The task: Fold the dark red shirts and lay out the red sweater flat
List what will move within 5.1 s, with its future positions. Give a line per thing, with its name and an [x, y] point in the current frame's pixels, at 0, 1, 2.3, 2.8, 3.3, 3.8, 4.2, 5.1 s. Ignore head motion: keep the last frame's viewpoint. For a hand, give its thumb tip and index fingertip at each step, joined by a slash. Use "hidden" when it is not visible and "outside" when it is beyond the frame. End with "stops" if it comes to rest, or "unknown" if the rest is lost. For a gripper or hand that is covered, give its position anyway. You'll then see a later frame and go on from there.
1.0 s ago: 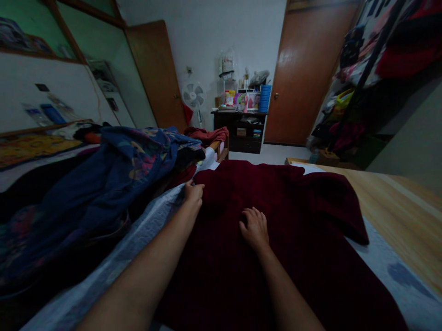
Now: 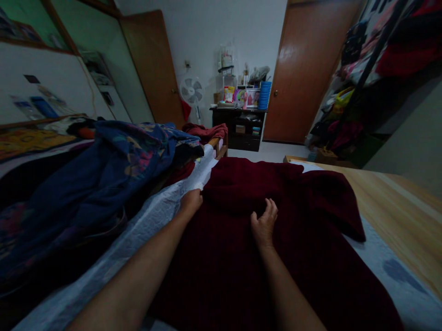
dark red sweater: [264, 222] hidden [262, 226] [259, 231] [259, 234] [257, 235] [257, 237] [254, 230]
right hand: [256, 213]/[265, 199] [256, 215]/[260, 203] [244, 238]/[246, 222] [238, 297]/[234, 268] outside outside outside [337, 252]/[338, 240]

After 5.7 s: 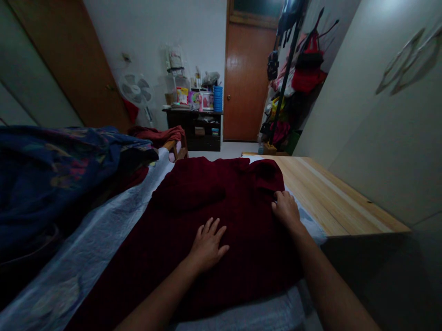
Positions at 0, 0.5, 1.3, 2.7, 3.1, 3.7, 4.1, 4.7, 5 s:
dark red sweater: [214, 216] [216, 213] [219, 209] stops
left hand: [227, 245]/[226, 228] [230, 214]/[229, 203] stops
right hand: [274, 202]/[275, 197] [273, 184]/[270, 185] [272, 165]/[270, 165] [256, 182]/[256, 182] unknown

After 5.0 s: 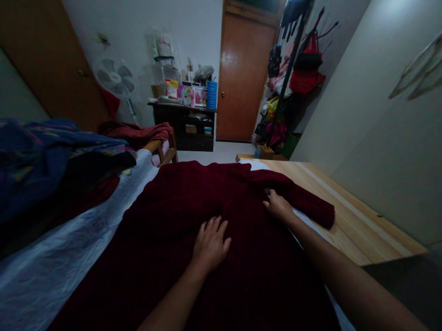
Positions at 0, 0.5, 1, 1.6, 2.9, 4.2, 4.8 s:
dark red sweater: [213, 227] [211, 230] [208, 234] [209, 243] [208, 243] [212, 229] [212, 222]
left hand: [228, 238]/[226, 222] [228, 237]/[226, 222] [228, 237]/[225, 222] [230, 239]/[227, 224] [124, 237]/[115, 224] [181, 209]/[177, 203] [179, 210]/[178, 203]
right hand: [264, 202]/[268, 196] [269, 209]/[273, 206] [287, 230]/[289, 223] [302, 266]/[301, 247] [218, 229]/[221, 219] [223, 190]/[218, 188] [210, 191]/[208, 185]

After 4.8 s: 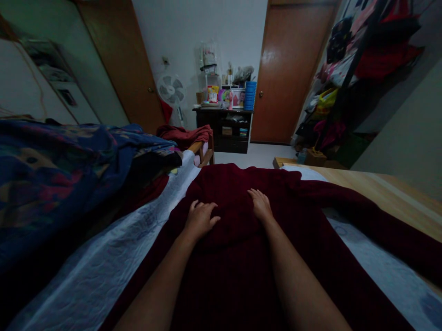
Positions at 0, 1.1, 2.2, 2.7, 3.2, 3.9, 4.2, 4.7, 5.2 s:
left hand: [219, 216]/[218, 208] [223, 199]/[223, 195] [204, 184]/[200, 183] [197, 175]/[194, 174] [202, 175]/[203, 174] [215, 190]/[212, 180] [230, 186]/[229, 180] [245, 193]/[240, 185] [237, 200]/[233, 190]

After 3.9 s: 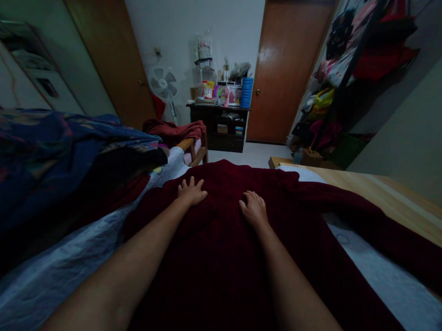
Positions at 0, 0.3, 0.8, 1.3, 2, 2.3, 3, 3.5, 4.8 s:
left hand: [206, 192]/[203, 181] [222, 188]/[221, 180] [238, 196]/[233, 186] [229, 204]/[226, 192] [236, 201]/[228, 191] stops
right hand: [241, 201]/[243, 194] [242, 201]/[244, 193] [245, 202]/[247, 192] [243, 201]/[241, 193] [240, 199]/[242, 190] [240, 190]/[245, 183] [251, 180]/[254, 175] [246, 178]/[254, 172] [251, 195]/[257, 188]

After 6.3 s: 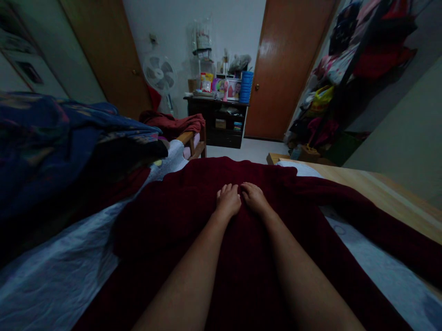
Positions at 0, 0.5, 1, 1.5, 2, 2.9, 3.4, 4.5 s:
left hand: [237, 194]/[237, 186] [241, 196]/[238, 186] [240, 197]/[238, 186] [233, 191]/[235, 187] [231, 191]/[233, 186] [237, 193]/[242, 187] [237, 193]/[242, 186] [236, 179]/[237, 174]
right hand: [243, 192]/[240, 185] [246, 195]/[243, 187] [248, 206]/[246, 196] [248, 202]/[243, 197] [241, 205]/[238, 199] [247, 205]/[240, 201] [246, 204]/[240, 199] [246, 204]/[239, 197]

